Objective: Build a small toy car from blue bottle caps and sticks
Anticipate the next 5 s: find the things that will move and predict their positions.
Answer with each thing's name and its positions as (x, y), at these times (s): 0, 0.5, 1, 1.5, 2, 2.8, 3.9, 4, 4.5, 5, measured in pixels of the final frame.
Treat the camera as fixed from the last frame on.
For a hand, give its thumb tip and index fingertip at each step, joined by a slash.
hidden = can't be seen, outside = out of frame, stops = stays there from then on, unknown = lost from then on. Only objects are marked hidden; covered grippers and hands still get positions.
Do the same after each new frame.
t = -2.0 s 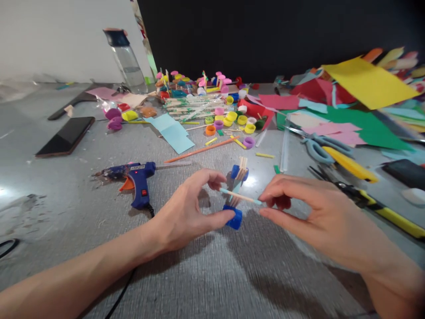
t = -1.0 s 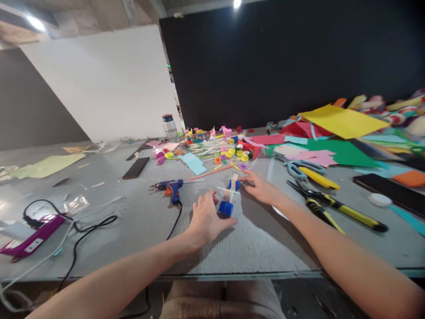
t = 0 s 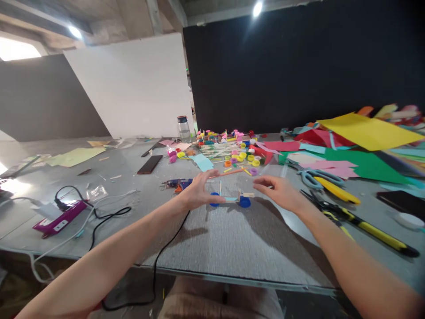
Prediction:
toy car of blue bottle caps and sticks: (230, 200) (229, 199) (229, 200) (230, 199) (226, 207) (226, 209) (226, 208) (227, 209) (223, 206) (223, 205)
left hand: (224, 200)/(219, 173) (218, 208)/(217, 184) (212, 199)/(218, 185) (224, 196)/(219, 189) (221, 195)/(218, 194) (221, 196)/(219, 196) (221, 195)/(219, 195) (222, 196)/(220, 194) (220, 193)/(219, 192) (217, 188)/(218, 185)
right hand: (255, 185)/(253, 185) (254, 187)/(252, 184) (249, 204)/(245, 188) (240, 179)/(236, 180) (221, 188)/(218, 186) (221, 189)/(220, 192) (223, 188)/(223, 191) (226, 185)/(222, 185) (237, 172)/(232, 175) (233, 178)/(231, 179)

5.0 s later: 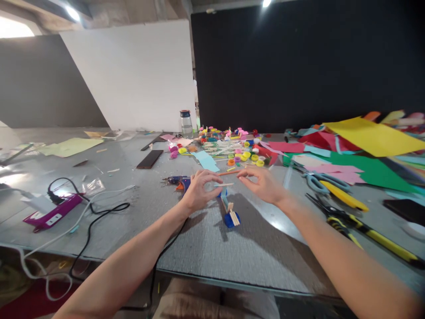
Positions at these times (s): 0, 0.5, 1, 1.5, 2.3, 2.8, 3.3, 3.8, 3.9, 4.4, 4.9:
toy car of blue bottle caps and sticks: (226, 206) (226, 205) (227, 210) (236, 200) (234, 192) stops
left hand: (222, 188)/(223, 185) (206, 192)/(216, 183) (219, 198)/(228, 186) (218, 199)/(221, 192) (219, 198)/(221, 188) (212, 178)/(213, 172) (218, 188)/(217, 181) (222, 196)/(223, 190) (222, 196)/(224, 190) (220, 184)/(219, 181) (204, 172)/(207, 173)
right hand: (240, 178)/(237, 179) (240, 188)/(239, 187) (254, 219)/(253, 208) (256, 197)/(255, 194) unknown

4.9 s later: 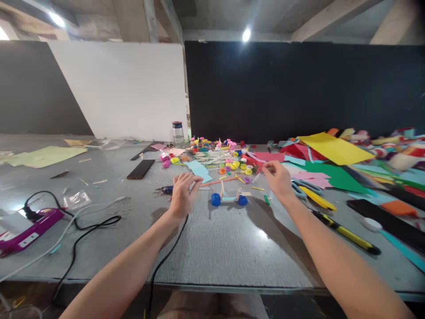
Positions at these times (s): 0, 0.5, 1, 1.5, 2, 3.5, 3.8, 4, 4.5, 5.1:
blue hot glue gun: (168, 191) (168, 191) (168, 191) (168, 191) (168, 191) (148, 152) (149, 162) (148, 167) (148, 169) (150, 173)
left hand: (201, 181)/(203, 182) (207, 189)/(207, 185) (206, 186)/(205, 187) (205, 187)/(207, 186) (178, 166)/(177, 168) (150, 166)/(144, 169) (151, 177)/(146, 181) (149, 182)/(146, 185) (150, 183)/(147, 187) (151, 187)/(149, 190)
right hand: (263, 165)/(265, 170) (266, 162)/(265, 163) (283, 150)/(280, 152) (261, 232)/(261, 238) (259, 231)/(260, 234) unknown

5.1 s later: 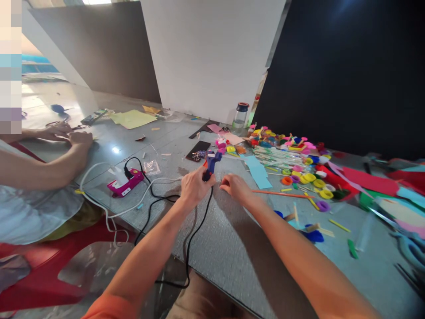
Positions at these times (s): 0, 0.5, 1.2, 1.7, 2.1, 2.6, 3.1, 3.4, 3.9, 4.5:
right hand: (222, 187)/(223, 185) (224, 179)/(223, 182) (222, 183)/(222, 186) (227, 175)/(227, 178) (221, 184)/(222, 185) (223, 185)/(224, 187) (223, 185)/(223, 187) (222, 190)/(222, 193) (216, 208)/(216, 211) (228, 188)/(226, 190)

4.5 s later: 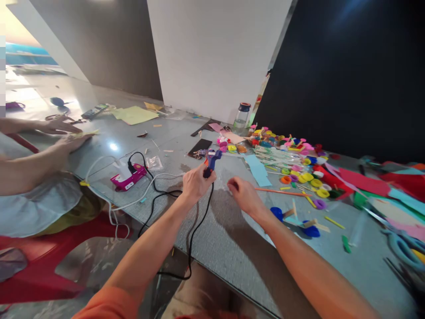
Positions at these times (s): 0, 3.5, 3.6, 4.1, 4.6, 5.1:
blue hot glue gun: (212, 157) (221, 167) stops
left hand: (212, 172)/(208, 174) (365, 248)/(353, 252) (408, 255)/(378, 259) (311, 163)/(301, 183) (270, 177)/(266, 182) (271, 184)/(269, 190)
right hand: (229, 185)/(227, 186) (384, 272)/(360, 256) (379, 262)/(359, 250) (362, 203)/(362, 204) (321, 184)/(317, 187) (334, 167)/(332, 173)

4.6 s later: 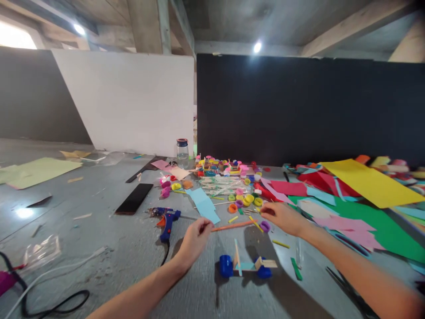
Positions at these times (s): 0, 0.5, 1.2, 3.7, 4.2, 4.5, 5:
small orange-brown toy: (188, 184) (188, 184) (188, 184) (188, 184) (192, 197) (196, 210) (211, 258)
left hand: (213, 223)/(213, 230) (217, 230)/(219, 237) (217, 233)/(219, 239) (194, 186)/(192, 181) (196, 185)/(195, 179) (201, 183)/(199, 178) (215, 262)/(215, 249)
right hand: (262, 213)/(261, 215) (268, 188)/(270, 193) (284, 188)/(282, 192) unknown

